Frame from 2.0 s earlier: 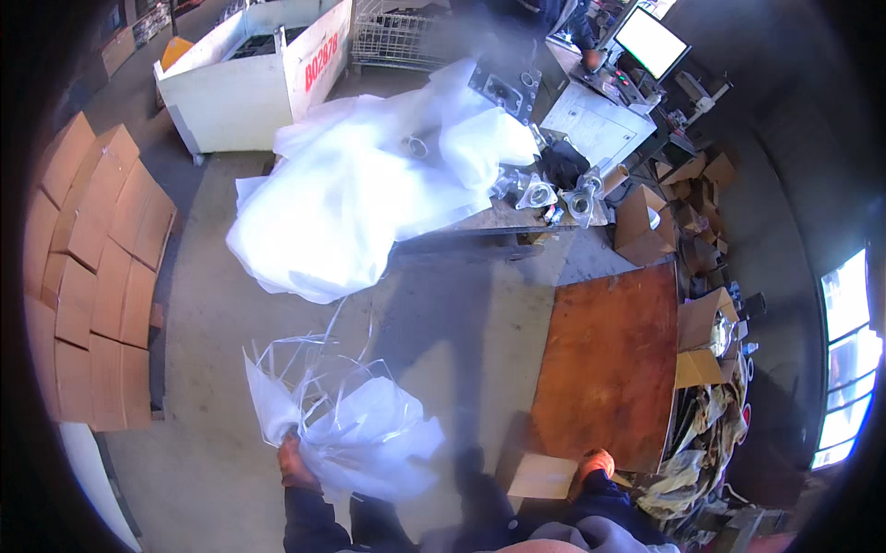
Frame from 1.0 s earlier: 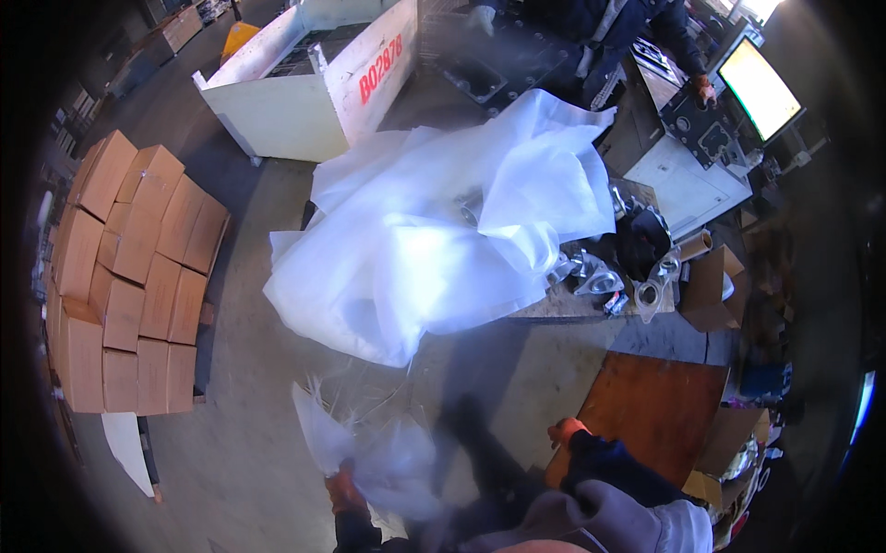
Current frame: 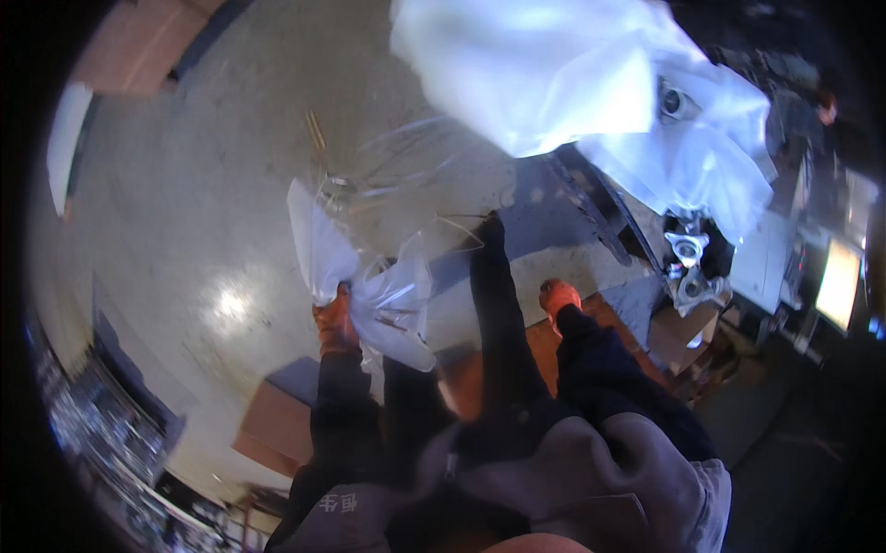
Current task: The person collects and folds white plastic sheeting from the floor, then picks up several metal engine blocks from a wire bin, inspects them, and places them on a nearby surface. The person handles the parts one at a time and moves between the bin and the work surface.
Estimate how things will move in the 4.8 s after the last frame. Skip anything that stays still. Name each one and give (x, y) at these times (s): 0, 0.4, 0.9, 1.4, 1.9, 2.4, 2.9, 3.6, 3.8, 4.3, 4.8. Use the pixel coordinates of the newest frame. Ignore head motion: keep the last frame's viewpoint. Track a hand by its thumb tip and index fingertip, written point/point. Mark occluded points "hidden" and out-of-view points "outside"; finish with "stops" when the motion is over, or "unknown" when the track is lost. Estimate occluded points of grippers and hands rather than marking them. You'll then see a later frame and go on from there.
white plastic sheeting bundled with straps: (363, 283) (407, 283) (431, 284) (417, 273) (422, 277) (354, 357) (440, 285) (439, 279) (404, 274) (397, 277) (280, 415)
white packing strap piece: hidden (471, 115) (458, 101) (408, 195) hidden hidden hidden hidden hidden hidden hidden
thin brown strip: (317, 138) hidden hidden hidden hidden hidden hidden (285, 156) (292, 182) (296, 290) hidden
left hand: (340, 283)/(337, 277) (410, 300)/(404, 304) (436, 305)/(428, 315) (423, 282)/(419, 288) (424, 298)/(428, 294) (337, 375)/(329, 370) (422, 309)/(424, 299) (428, 313)/(436, 300) (402, 297)/(407, 288) (391, 300)/(399, 293) (255, 422)/(261, 401)
right hand: (543, 291)/(545, 289) (502, 196)/(511, 182) (471, 124)/(480, 106) (435, 214)/(440, 214) (427, 296)/(421, 287) (477, 245)/(478, 242) (391, 173)/(397, 168) (326, 131)/(333, 124) (347, 154)/(352, 148) (399, 296)/(403, 290) (274, 399)/(271, 378)

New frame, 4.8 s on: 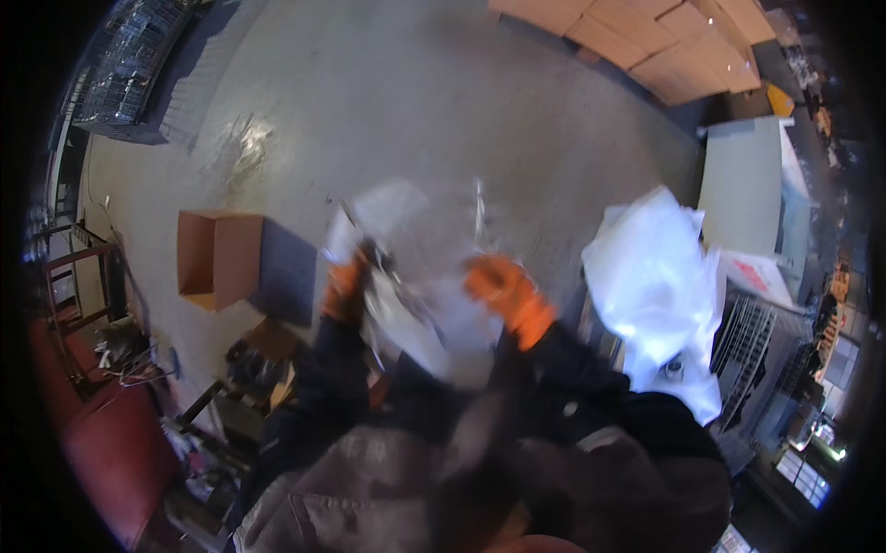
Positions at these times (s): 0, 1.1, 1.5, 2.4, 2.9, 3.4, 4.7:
white plastic sheeting bundled with straps: (408, 283) (255, 157) (348, 50) (378, 81) (369, 81) (394, 86) outside
short strap scrap: hidden hidden (545, 241) (493, 252) (469, 223) (472, 213) hidden
left hand: (354, 257)/(367, 252) (261, 109)/(247, 108) (398, 66)/(398, 58) (386, 73)/(384, 62) (377, 75)/(375, 65) (401, 78)/(395, 66) outside
right hand: (474, 282)/(472, 269) (535, 319)/(527, 326) (514, 302)/(506, 306) (477, 242)/(471, 253) (456, 226)/(456, 230) (464, 210)/(462, 213) (600, 164)/(591, 175)

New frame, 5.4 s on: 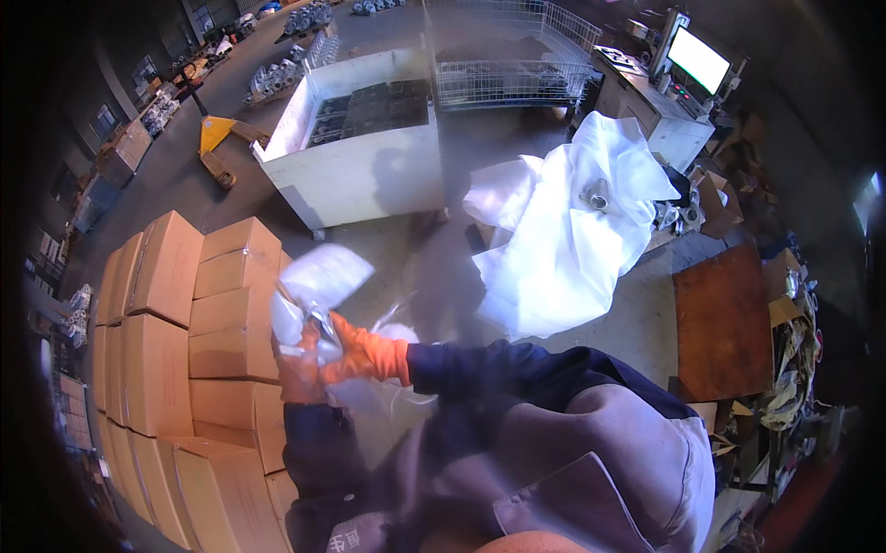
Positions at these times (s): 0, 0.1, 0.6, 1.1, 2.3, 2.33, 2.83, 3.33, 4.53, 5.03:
white plastic sheeting bundled with straps: (321, 304) (313, 290) (309, 245) (319, 211) (323, 214) (322, 217) (310, 214) (358, 202) (403, 109) (385, 68)
left hand: (311, 326)/(299, 309) (308, 293)/(303, 280) (242, 242)/(265, 211) (332, 280)/(353, 269) (321, 266)/(335, 263) (322, 263)/(336, 261) (288, 268)/(301, 275) (323, 276)/(331, 276) (395, 140)/(401, 136) (361, 67)/(377, 65)
right hand: (327, 378)/(317, 314) (324, 347)/(325, 285) (305, 244)/(300, 230) (329, 185)/(314, 159) (312, 187)/(330, 176) (309, 194)/(325, 182) (292, 237)/(284, 215) (354, 235)/(351, 219) (401, 132)/(397, 137) (464, 142)/(465, 147)

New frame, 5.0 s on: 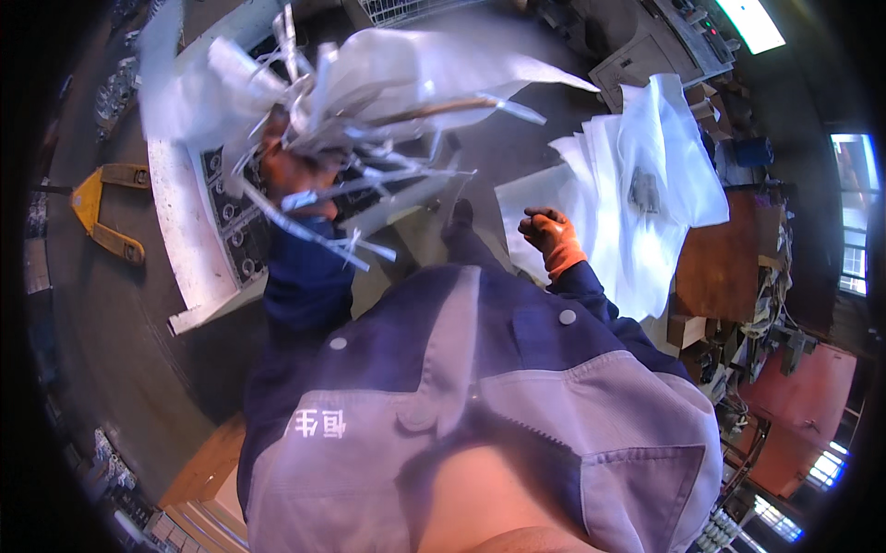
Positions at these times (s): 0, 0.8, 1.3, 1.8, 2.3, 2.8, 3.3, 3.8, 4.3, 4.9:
white plastic sheeting bundled with straps: (332, 97) (401, 114) (372, 42) outside (555, 1) (598, 41) (597, 60) (587, 23) stops
left hand: (274, 124)/(308, 96) (330, 110)/(344, 96) (397, 22)/(402, 12) outside outside/(556, 3) (504, 14)/(499, 25) (507, 42)/(501, 53) outside outside outside
right hand: (532, 215)/(526, 210) (554, 168)/(552, 175) (552, 22)/(530, 24) outside (571, 9)/(571, 12) (598, 44)/(609, 47) (589, 58)/(595, 62) outside outside outside

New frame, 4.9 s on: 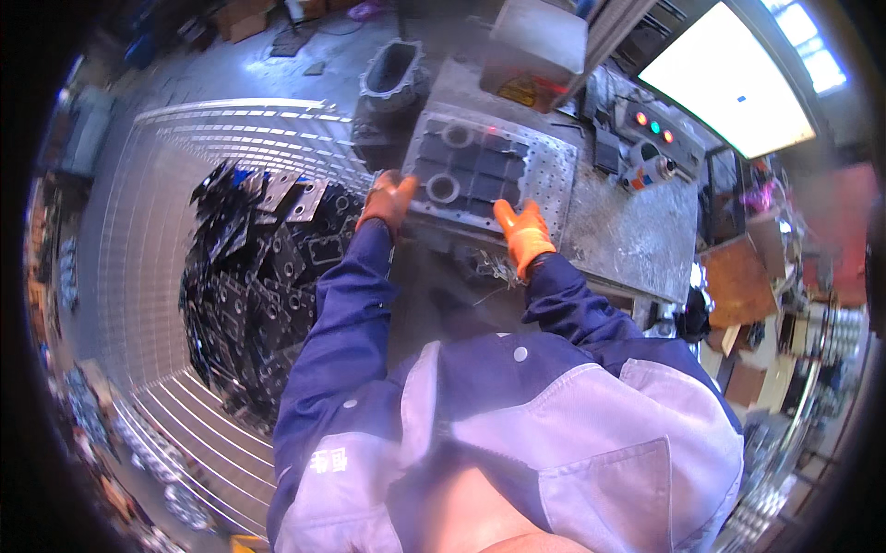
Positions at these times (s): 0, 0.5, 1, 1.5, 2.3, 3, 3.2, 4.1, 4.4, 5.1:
black ribbed metal engine cover: (468, 171) (469, 169) (609, 268) (632, 258) stops
black ribbed metal engine cover: hidden hidden hidden hidden (294, 295) (271, 285) (305, 283) (462, 302) (480, 316) (480, 318)
left hand: (407, 179)/(394, 176) (397, 159)/(395, 173) (577, 259)/(559, 258) (523, 260)/(524, 246) (295, 308)/(278, 304) (265, 324)/(262, 301) (275, 329)/(282, 307) (422, 348)/(431, 351) (441, 361)/(464, 358) (428, 338)/(461, 320)
right hand: (502, 203)/(528, 206) (526, 189)/(520, 203) (630, 311)/(642, 296) (640, 280)/(646, 280) (527, 364)/(542, 371) (384, 283)/(384, 264) (351, 259)/(356, 224) (543, 267)/(553, 231) (538, 300)/(551, 267) (530, 339)/(502, 323)

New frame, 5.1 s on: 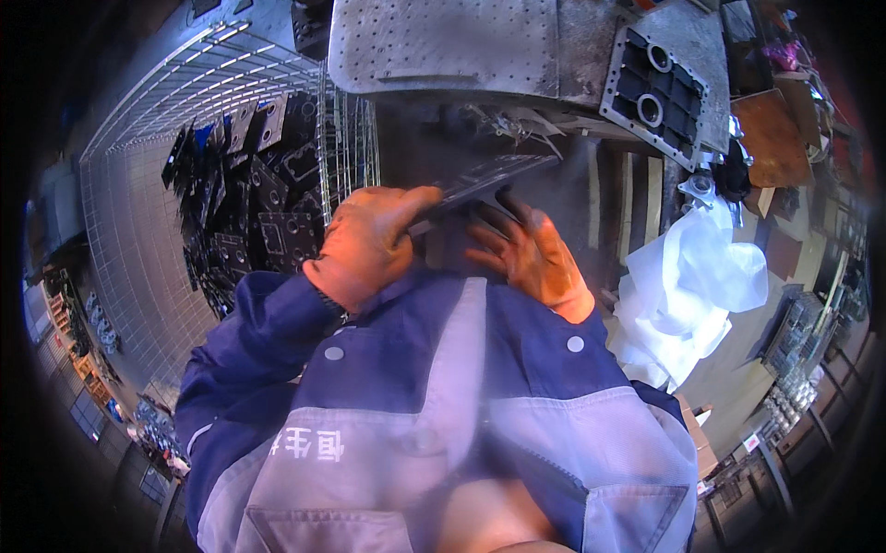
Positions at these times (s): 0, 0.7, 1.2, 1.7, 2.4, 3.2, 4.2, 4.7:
black ribbed metal engine cover: (464, 189) (374, 198) (357, 207) (438, 187) (392, 229) (431, 31) (422, 32) (423, 30)
left hand: (402, 232)/(438, 197) (299, 215)/(326, 202) (299, 235)/(311, 213) (341, 186)/(383, 174) (218, 202)/(264, 109) (351, 59)/(341, 67) (351, 53)/(342, 58) (341, 55)/(322, 62)
right hand: (542, 206)/(502, 190) (486, 198)/(452, 165) (479, 197)/(446, 170) (542, 233)/(554, 185) (679, 273)/(668, 156) outside/(518, 1) (491, 6)/(514, 9) outside

